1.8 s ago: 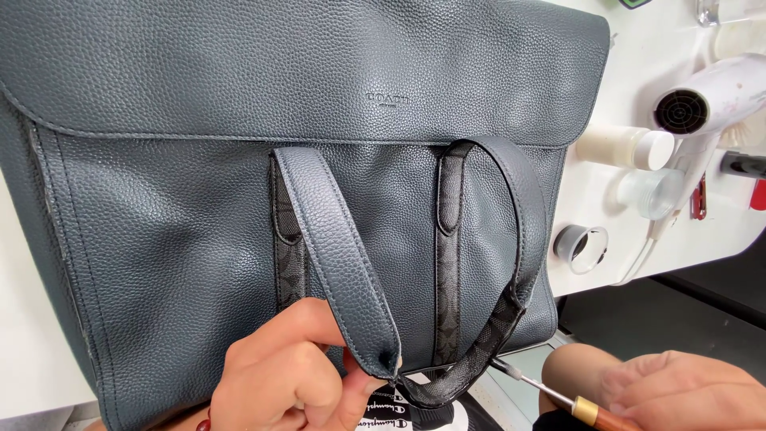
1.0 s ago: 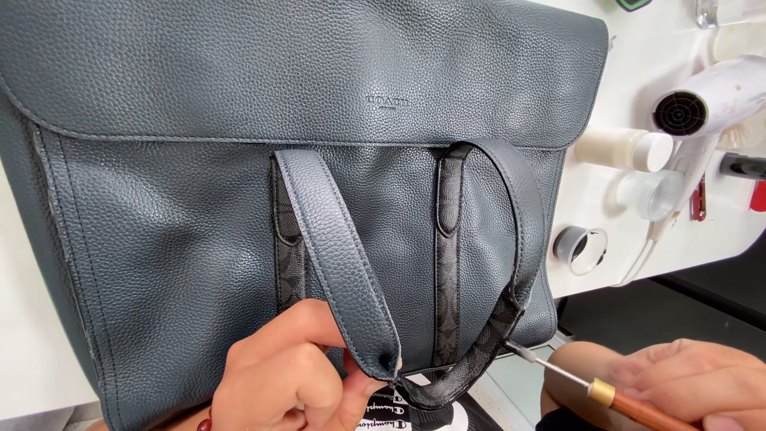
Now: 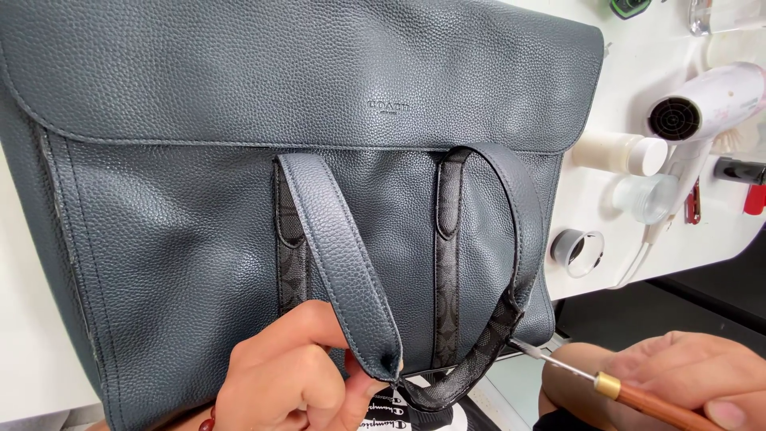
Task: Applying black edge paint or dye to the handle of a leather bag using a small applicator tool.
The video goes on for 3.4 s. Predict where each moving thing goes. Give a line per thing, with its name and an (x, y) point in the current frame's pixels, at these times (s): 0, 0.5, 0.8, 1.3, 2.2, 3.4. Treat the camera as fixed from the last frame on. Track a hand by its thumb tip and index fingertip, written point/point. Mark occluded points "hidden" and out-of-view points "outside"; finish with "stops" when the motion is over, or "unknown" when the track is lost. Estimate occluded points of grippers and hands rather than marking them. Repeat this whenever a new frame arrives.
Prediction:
wooden-handled edge paint applicator: (608, 384) (621, 382) (613, 370) (611, 363) (621, 341) (587, 362)
blue and black leather bag handle: (443, 395) (441, 396) (439, 395) (439, 399) outside outside
left hand: (384, 356)/(313, 403) (385, 359)/(315, 404) (384, 358)/(314, 404) (376, 362)/(302, 404) (366, 404)/(290, 421) (353, 402)/(285, 403)
right hand: (698, 407)/(713, 391) (695, 400)/(724, 389) (695, 384)/(714, 379) (727, 369)/(697, 366) outside/(692, 336) (687, 378)/(658, 366)

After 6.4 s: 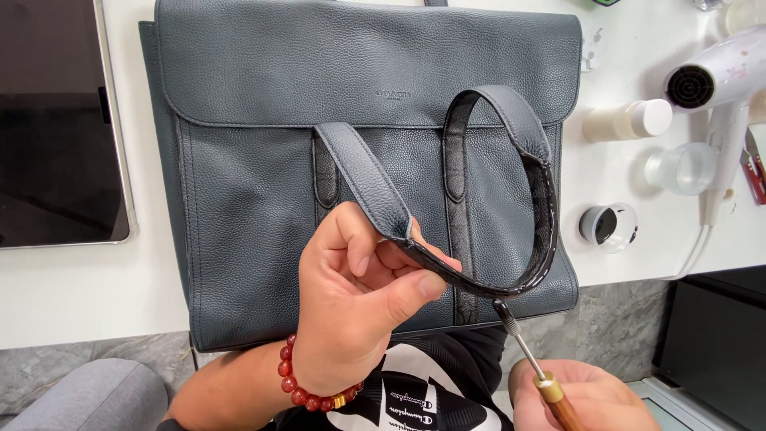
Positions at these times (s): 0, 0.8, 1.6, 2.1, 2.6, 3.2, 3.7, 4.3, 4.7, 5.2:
wooden-handled edge paint applicator: (552, 391) (574, 392) (611, 349) (555, 366) (563, 367) (615, 353) (540, 352) (498, 352) (495, 343) (496, 340)
blue and black leather bag handle: (493, 291) (493, 297) (489, 288) (483, 284) (485, 285) (478, 291) (510, 291) stops
left hand: (429, 282)/(367, 262) (424, 286)/(360, 268) (427, 281)/(369, 277) (429, 281)/(372, 280) (431, 283)/(373, 281) (417, 287)/(356, 273) (451, 285)/(430, 204) (451, 289)/(434, 251) (451, 292)/(431, 253) (450, 287)/(434, 247)
right hand: (551, 383)/(536, 399) (589, 427)/(601, 428) (710, 385)/(689, 357) (630, 411)/(632, 390) (658, 407)/(642, 388) outside/(680, 413) (516, 367)/(529, 340) (483, 343)/(511, 333) (485, 335)/(505, 330) (484, 333)/(506, 327)

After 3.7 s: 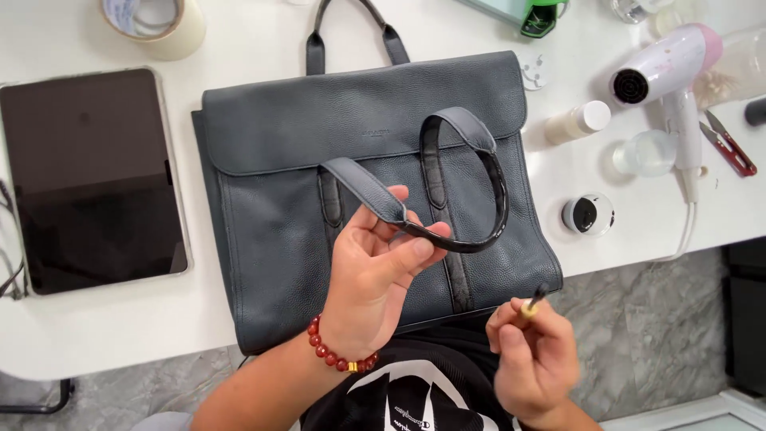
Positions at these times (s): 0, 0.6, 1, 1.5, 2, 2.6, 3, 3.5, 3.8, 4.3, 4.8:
wooden-handled edge paint applicator: (527, 312) (488, 315) (482, 306) (484, 303) (487, 304) (492, 305) (501, 301) (497, 301) (499, 301) (502, 299) (495, 301)
blue and black leather bag handle: (472, 247) (481, 258) (481, 258) (481, 255) (481, 258) stops
left hand: (424, 246)/(403, 190) (432, 258)/(416, 230) (433, 260)/(413, 232) (432, 256)/(415, 227) (434, 257)/(415, 230) (433, 260)/(413, 231) (429, 263)/(410, 232) stops
right hand: (508, 329)/(515, 303) (476, 311)/(496, 297) (475, 302)/(488, 293) (475, 300)/(490, 291) (475, 301)/(490, 292) (481, 301)/(499, 291) stops

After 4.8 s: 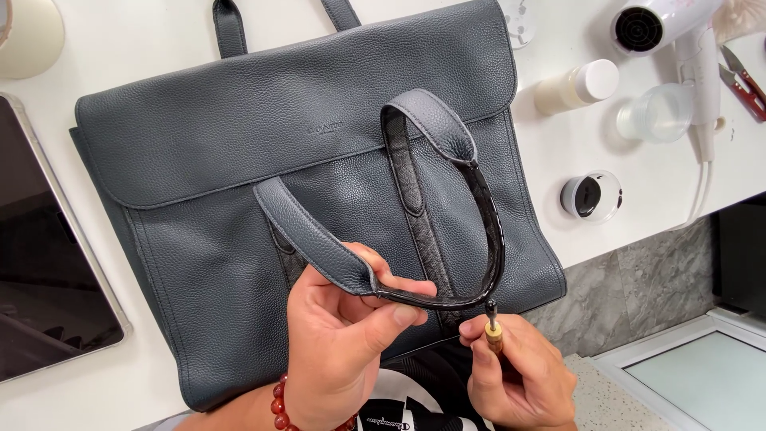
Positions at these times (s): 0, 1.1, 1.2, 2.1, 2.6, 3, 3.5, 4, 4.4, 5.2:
wooden-handled edge paint applicator: (493, 332) (574, 347) (601, 334) (531, 370) (517, 371) (527, 375) (520, 368) (504, 375) (525, 372) (490, 381)
blue and black leather bag handle: (474, 300) (466, 287) (465, 288) (470, 307) stops
left hand: (407, 310)/(380, 267) (413, 304)/(381, 271) (413, 305)/(381, 273) (412, 317)/(378, 281) (413, 321)/(377, 278) (411, 321)/(375, 279) (414, 322)/(378, 281) stops
right hand: (482, 331)/(499, 317) (546, 373)/(559, 357) outside/(604, 372) (561, 403)/(565, 381) (522, 391)/(555, 388) (503, 374)/(555, 386) (490, 356)/(543, 374) (485, 360)/(528, 371) (531, 406)/(560, 394) (467, 358)/(500, 368)

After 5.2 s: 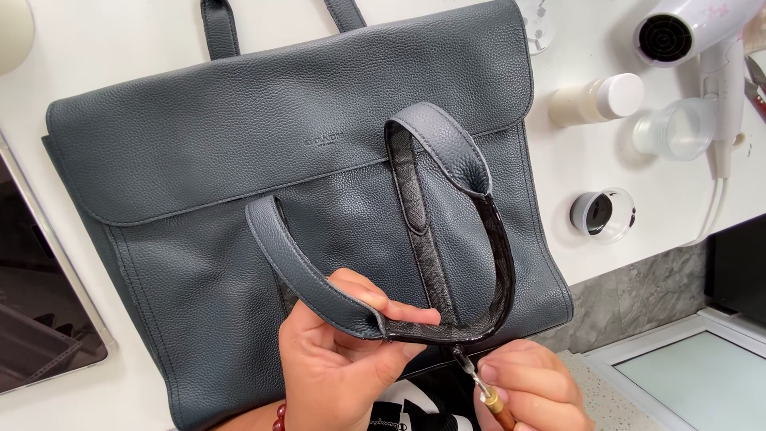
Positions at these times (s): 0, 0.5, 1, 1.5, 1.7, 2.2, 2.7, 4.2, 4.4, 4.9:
wooden-handled edge paint applicator: (493, 401) (497, 401) (504, 401) (508, 402) (515, 401) (585, 382) (641, 365) (417, 324) (401, 332) (399, 346)
blue and black leather bag handle: (481, 332) (482, 332) (482, 331) (482, 332) (481, 332) (471, 325) (466, 322) (348, 363) stops
left hand: (420, 342)/(383, 302) (418, 343)/(385, 301) (419, 344)/(385, 302) (418, 343)/(385, 303) (417, 342)/(383, 302) (414, 345)/(382, 316) (403, 352)/(380, 320) (279, 342)/(300, 301) stops
right hand: (469, 375)/(504, 389) (478, 377)/(523, 396) (487, 379)/(519, 392) (489, 379)/(520, 395) (481, 360)/(519, 389) (635, 413)/(625, 394) (714, 380)/(678, 365) (501, 287)/(465, 257) (475, 294)/(440, 273) (464, 324)/(445, 300)

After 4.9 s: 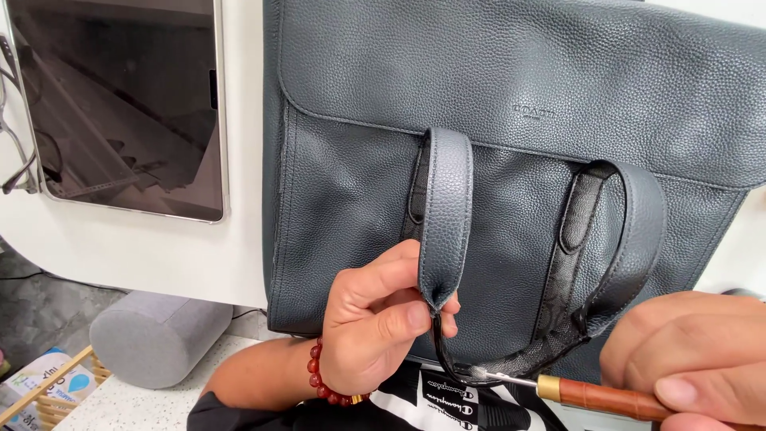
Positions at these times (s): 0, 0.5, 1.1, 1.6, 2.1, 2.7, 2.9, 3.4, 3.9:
wooden-handled edge paint applicator: (565, 390) (556, 388) (560, 394) (559, 400) (566, 406) (562, 402) (577, 406) (668, 360) (745, 350)
blue and black leather bag handle: (491, 372) (484, 375) (481, 376) (481, 376) (479, 376) (477, 375) (477, 375) (471, 398) (478, 396)
left hand: (418, 310)/(449, 283) (417, 315)/(443, 276) (415, 315)/(442, 278) (416, 316)/(442, 277) (415, 317)/(440, 277) (412, 314)/(441, 281) (412, 315)/(441, 282) (418, 317)/(410, 248) (414, 310)/(396, 302)
right hand: (674, 418)/(679, 386) (661, 408)/(662, 382) (670, 407)/(670, 399) (663, 412)/(669, 401) (668, 412)/(684, 409) (666, 415)/(681, 405) (684, 410)/(690, 409) outside/(760, 341) outside

